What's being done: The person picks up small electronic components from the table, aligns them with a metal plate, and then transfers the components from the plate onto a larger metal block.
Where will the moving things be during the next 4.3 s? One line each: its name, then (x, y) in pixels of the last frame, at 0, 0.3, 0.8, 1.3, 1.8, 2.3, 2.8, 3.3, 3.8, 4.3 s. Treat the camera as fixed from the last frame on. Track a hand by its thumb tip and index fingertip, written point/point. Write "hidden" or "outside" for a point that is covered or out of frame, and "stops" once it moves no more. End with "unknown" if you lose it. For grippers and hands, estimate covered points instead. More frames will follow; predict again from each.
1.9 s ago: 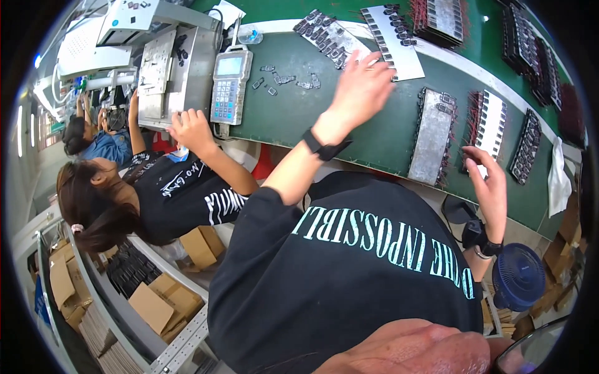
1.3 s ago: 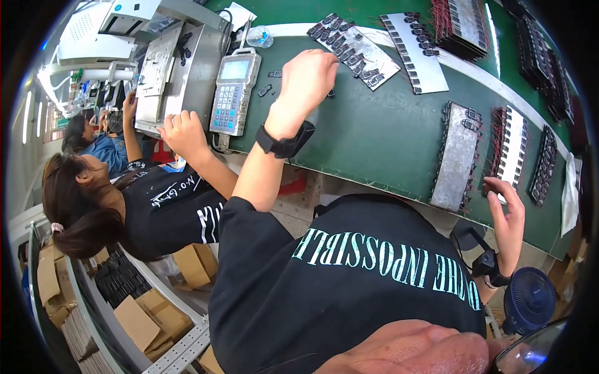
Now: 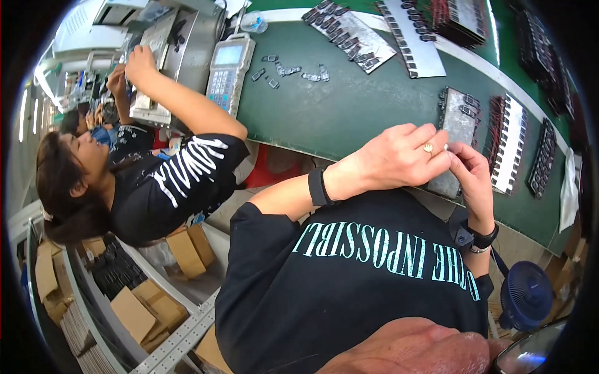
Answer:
small component with red wires: (447, 148) (438, 151) (434, 118) (411, 117) (411, 112) (433, 115) (423, 122) (408, 114) (421, 115) (422, 118)
left hand: (430, 154)/(430, 151) (424, 163)/(421, 158) (309, 76)/(300, 67) (402, 108)/(400, 110) (408, 106)/(409, 112) (410, 113)/(409, 105) (403, 107)/(403, 114) (399, 113)/(397, 114) (380, 99)/(371, 100) (322, 74)/(307, 74)
right hand: (450, 151)/(441, 142) (439, 151)/(430, 152) (440, 126)/(431, 122) (420, 119)/(410, 121) (445, 112)/(435, 111) (441, 115)/(434, 108) (432, 123)/(428, 112) (413, 121)/(413, 114) (427, 114)/(422, 110) (430, 116)/(422, 110)

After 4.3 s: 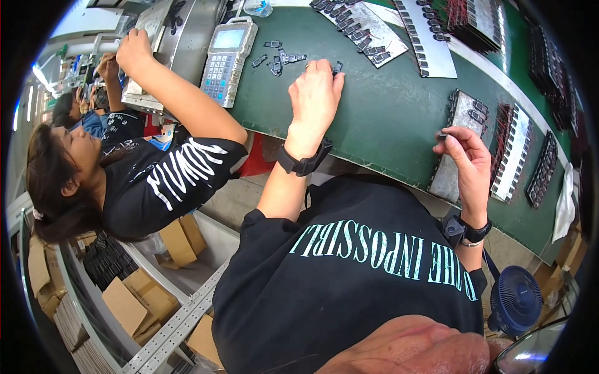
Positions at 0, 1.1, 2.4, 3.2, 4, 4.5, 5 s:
black oblong component housing: (337, 68) (433, 136) (432, 137) (433, 149) (442, 167) (441, 171) hidden
left hand: (342, 76)/(326, 74) (419, 141)/(423, 123) (424, 143)/(428, 127) (421, 149)/(425, 140) (432, 161)/(437, 152) (428, 164)/(428, 158) (414, 70)/(411, 65)
right hand: (449, 137)/(441, 128) (440, 134)/(438, 128) (435, 137)/(434, 129) (431, 155)/(435, 143) (444, 163)/(446, 149) (438, 170)/(446, 159) (476, 164)/(475, 149)

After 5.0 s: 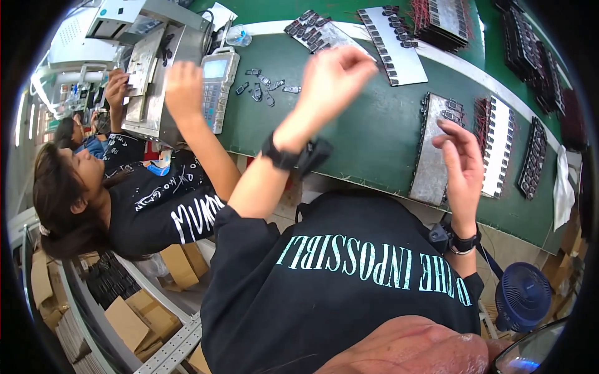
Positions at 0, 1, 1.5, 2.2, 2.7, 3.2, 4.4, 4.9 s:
light metal plate with a row of components: (394, 46) (393, 39) (391, 33) (390, 46) (393, 53) (386, 58) (353, 143) (350, 136)
left hand: (368, 68)/(367, 65) (408, 78)/(401, 62) (397, 65)/(394, 62) (392, 78)/(393, 74) (397, 86)/(402, 76) (392, 101)/(396, 83) (343, 143)/(347, 139) (317, 139)/(314, 125)
right hand: (443, 143)/(439, 128) (464, 164)/(461, 154) (463, 167)/(460, 157) (455, 135)/(453, 126) (444, 112)/(430, 105) (414, 86)/(408, 77) (387, 32)/(382, 25) (390, 41)/(388, 32)

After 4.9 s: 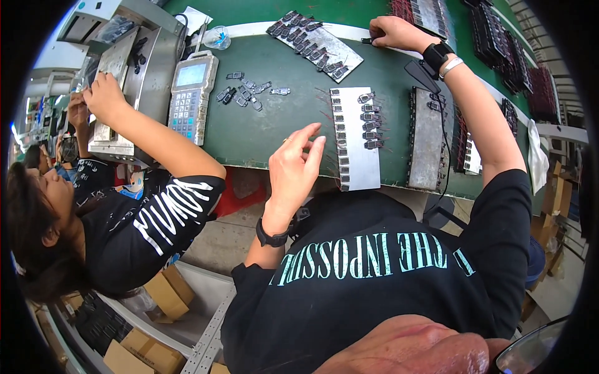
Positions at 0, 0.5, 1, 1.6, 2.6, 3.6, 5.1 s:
black oblong component housing: (368, 40) (374, 78) (392, 147) (428, 132) (431, 110) (439, 114) (439, 114)
left hand: (323, 141)/(317, 126) (343, 127)/(345, 118) (389, 144)/(392, 136) (417, 153)/(416, 139) (415, 181)/(423, 172) (375, 165)/(380, 156) (387, 167)/(393, 157)
right hand: (377, 40)/(374, 32) (390, 78)/(389, 68) (408, 156)/(406, 146) (436, 139)/(435, 129) (439, 121)/(437, 110) (368, 100)/(364, 94) (420, 126)/(418, 114)

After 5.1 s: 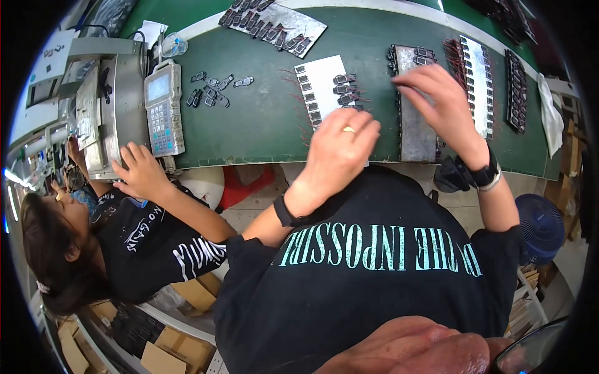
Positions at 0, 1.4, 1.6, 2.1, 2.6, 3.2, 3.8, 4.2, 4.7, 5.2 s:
black oblong wired component: (343, 79) (426, 90) (427, 91) stops
black oblong wired component: (344, 90) (344, 90) (344, 90) (347, 89) (430, 109) (432, 103) stops
black oblong wired component: (348, 99) (348, 99) (348, 99) (348, 99) (348, 99) (350, 103) (427, 113) (429, 115) stops
black oblong wired component: (354, 108) (354, 108) (354, 108) (354, 108) (354, 108) (354, 108) (354, 108) (354, 108) (348, 116) (414, 123)
left hand: (372, 140)/(377, 128) (349, 133)/(352, 119) (350, 135)/(354, 120) (350, 136)/(355, 121) (348, 134)/(352, 121) (350, 140)/(353, 121) (347, 139)/(351, 122) (345, 140)/(349, 123) (346, 146)/(348, 124) (344, 147)/(346, 125)
right hand: (405, 89)/(400, 76) (435, 100)/(435, 94) (409, 96)/(405, 86) (362, 89)/(358, 79) (438, 113)/(439, 105) (370, 101)/(367, 91) (427, 117)/(428, 107) (437, 119)/(439, 111) (365, 114)/(359, 104) (417, 127)/(416, 116)

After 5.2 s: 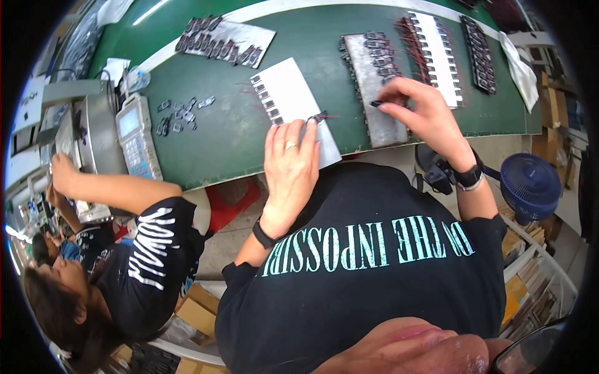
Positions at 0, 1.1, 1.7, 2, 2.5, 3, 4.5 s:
light metal plate with a row of components: (294, 112) (294, 112) (294, 112) (294, 112) (294, 112) (300, 124) (322, 113)
black oblong wired component: (377, 104) (398, 103) (398, 103) (398, 103) (398, 103) hidden hidden
black oblong wired component: (317, 118) (313, 123) (395, 116) (395, 114) (398, 113) hidden hidden
left hand: (315, 145)/(311, 122) (313, 153)/(315, 138) (312, 148)/(314, 137) (358, 150)/(363, 133) (376, 156)/(387, 130) (325, 169)/(331, 153) (266, 101)/(263, 94)
right hand: (382, 109)/(380, 98) (324, 124)/(314, 114) (405, 121)/(404, 113) (408, 117)/(407, 109) (417, 108)/(409, 95) (360, 84)/(345, 62) (371, 84)/(361, 77)

